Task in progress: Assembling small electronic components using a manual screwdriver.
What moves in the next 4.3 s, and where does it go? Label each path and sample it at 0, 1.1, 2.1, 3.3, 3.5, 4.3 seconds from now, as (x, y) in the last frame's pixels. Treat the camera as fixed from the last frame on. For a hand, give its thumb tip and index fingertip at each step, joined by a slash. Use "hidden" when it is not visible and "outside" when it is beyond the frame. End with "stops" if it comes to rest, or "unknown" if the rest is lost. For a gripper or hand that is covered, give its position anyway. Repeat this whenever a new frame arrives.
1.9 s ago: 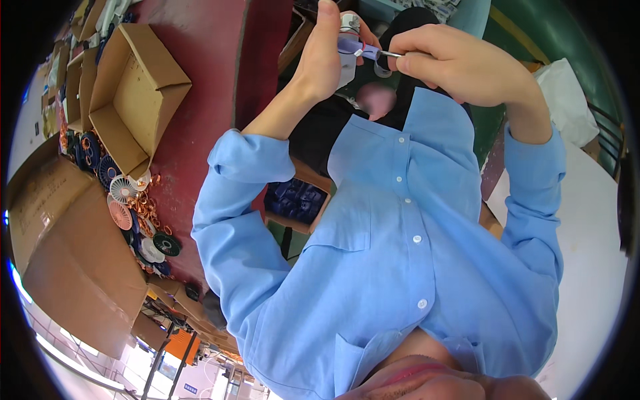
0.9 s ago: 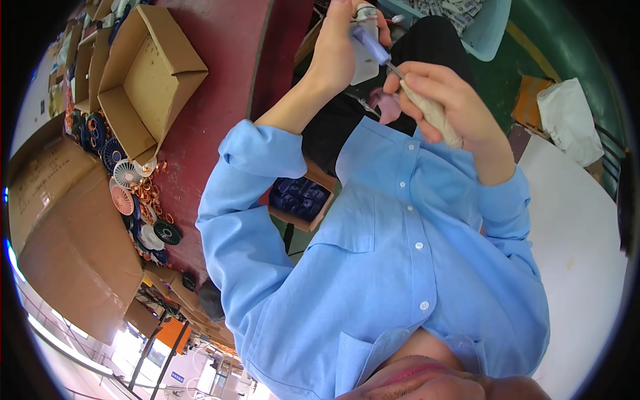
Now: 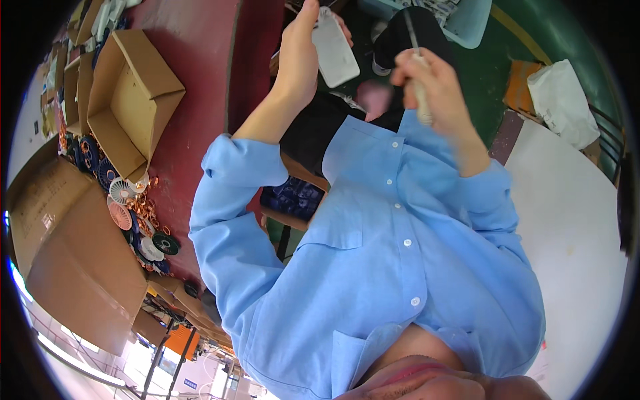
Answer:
screwdriver with cream wrapped handle: (420, 75) (453, 21) (483, 170) (458, 114) (468, 107) (456, 117)
left hand: (305, 4)/(343, 25) (339, 50)/(330, 39) (365, 62)/(362, 59) outside (381, 10)/outside (328, 161)/(328, 162)
right hand: (401, 59)/(394, 61) (445, 4)/(444, 6) (495, 159)/(488, 160) (460, 90)/(450, 87) (467, 83)/(459, 81) (483, 96)/(475, 91)

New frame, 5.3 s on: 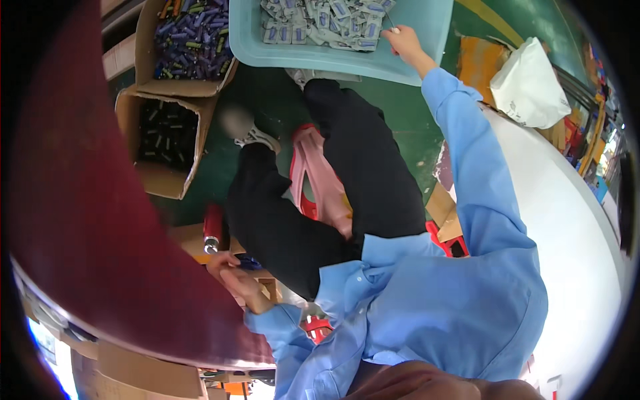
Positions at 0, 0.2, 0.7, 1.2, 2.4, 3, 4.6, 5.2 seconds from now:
screwdriver with cream wrapped handle: (395, 30) (372, 33) (389, 34) (417, 37) (337, 336) (320, 341) (295, 352) (289, 350)
white plastic fan casing: hidden hidden hidden (400, 37) (247, 337) (270, 358) (268, 374) (266, 372)
purple cylindrical battery: hidden hidden hidden hidden (249, 336) (276, 356) (265, 375) (263, 374)
left hand: (221, 271)/(226, 256) (210, 264)/(223, 252) (218, 263)/(230, 257) (264, 248)/(267, 240) (230, 354)/(248, 330) (271, 369)/(271, 357) (236, 396)/(259, 375) (233, 396)/(255, 372)
right hand: (380, 31)/(385, 36) (364, 37)/(369, 37) (364, 43)/(366, 40) (407, 45)/(411, 46) (335, 343)/(327, 331) (316, 346)/(303, 338) (293, 355)/(288, 355) (291, 356)/(287, 351)

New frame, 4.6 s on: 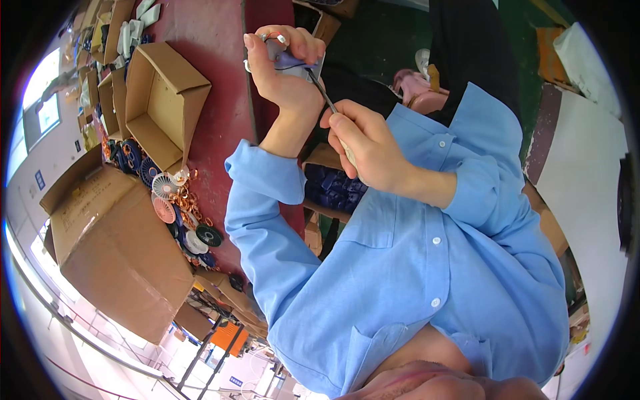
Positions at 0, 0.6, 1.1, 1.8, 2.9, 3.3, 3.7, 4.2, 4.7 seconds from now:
screwdriver with cream wrapped handle: (338, 122) (333, 114) (353, 121) (348, 113) (363, 124) (390, 116) (398, 117) (384, 102) (363, 97)
white plastic fan casing: (294, 61) (293, 61) (317, 57) (314, 57) (310, 56) (336, 62) (319, 59) (317, 65) (308, 62)
purple cylindrical battery: (290, 61) (288, 62) (318, 59) (315, 58) (310, 56) (334, 59) (317, 56) (315, 65) (303, 60)
left hand: (241, 38)/(286, 44) (237, 36)/(285, 45) (270, 22)/(312, 41) (263, 31)/(314, 40) (267, 7)/(305, 24) (275, 3)/(328, 34) (251, 8)/(306, 30) (268, 19)/(303, 41) (252, 14)/(293, 33)
right hand: (335, 116)/(326, 133) (331, 120)/(328, 134) (345, 109)/(335, 123) (346, 113)/(336, 124) (345, 100)/(340, 109) (385, 100)/(372, 110) (406, 121)/(385, 108) (388, 112)/(379, 103) (364, 104)/(357, 101)

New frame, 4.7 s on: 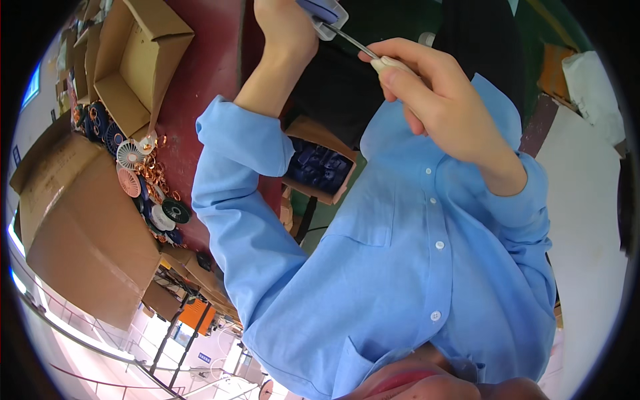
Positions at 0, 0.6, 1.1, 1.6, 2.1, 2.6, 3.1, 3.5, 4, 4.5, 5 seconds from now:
screwdriver with cream wrapped handle: (383, 65) (363, 65) (357, 70) (351, 76) (394, 61) (390, 52) (385, 44) (381, 38) (431, 36) (485, 42) (369, 17)
white plastic fan casing: (324, 13) (302, 4) (291, 3) (293, 4) (328, 17) (340, 36) (346, 31) (340, 16) (344, 31) (347, 29) (330, 19)
purple cylindrical battery: (319, 10) (296, 0) (291, 2) (291, 3) (333, 11) hidden hidden hidden hidden hidden hidden
right hand: (386, 72)/(373, 68) (362, 77)/(357, 56) (356, 85)/(353, 58) (349, 89)/(347, 59) (394, 75)/(384, 54) (381, 54)/(372, 30) (413, 21)/(421, 32) (382, 48)/(373, 30) (435, 19)/(457, 39) (416, 7)/(439, 30) (375, 23)/(391, 47)

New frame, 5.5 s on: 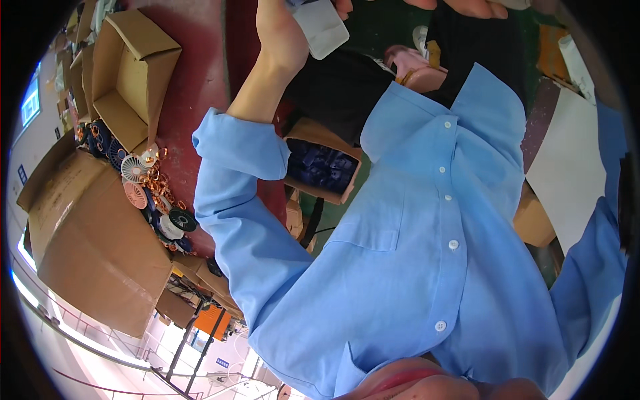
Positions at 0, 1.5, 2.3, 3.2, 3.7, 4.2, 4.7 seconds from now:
screwdriver with cream wrapped handle: (510, 3) outside (470, 14) outside (429, 5) (402, 4) (426, 1)
white plastic fan casing: (319, 24) (328, 9) (341, 14) (323, 2) (333, 11) (332, 23) (308, 19)
purple cylindrical battery: hidden (348, 1) (432, 1) hidden hidden hidden hidden
left hand: outside outside outside/(363, 4) outside outside outside outside
right hand: outside/(436, 5) (343, 11)/outside (444, 13)/outside outside (451, 19)/outside (446, 38)/(442, 20) (431, 27)/(419, 1)

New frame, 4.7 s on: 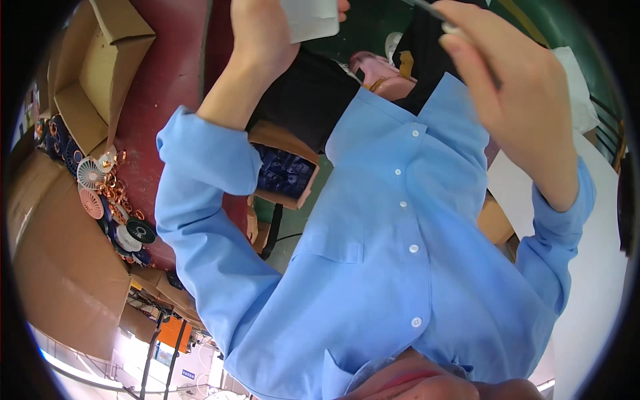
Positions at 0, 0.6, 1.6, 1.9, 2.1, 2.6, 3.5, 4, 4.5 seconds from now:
screwdriver with cream wrapped handle: (448, 25) (393, 75) (387, 70) (371, 73) (367, 71) (354, 64) (393, 63) (418, 104) (400, 96)
white plastic fan casing: (311, 16) outside (326, 27) (328, 37) (328, 42) (327, 36) (326, 25) (332, 36) (339, 42)
right hand: (446, 50)/(441, 23) (400, 64)/(370, 73) (389, 77)/(381, 60) (370, 80)/(368, 64) (362, 82)/(359, 68) (353, 74)/(346, 74) (396, 72)/(387, 71) (421, 112)/(407, 107) (401, 101)/(386, 72)

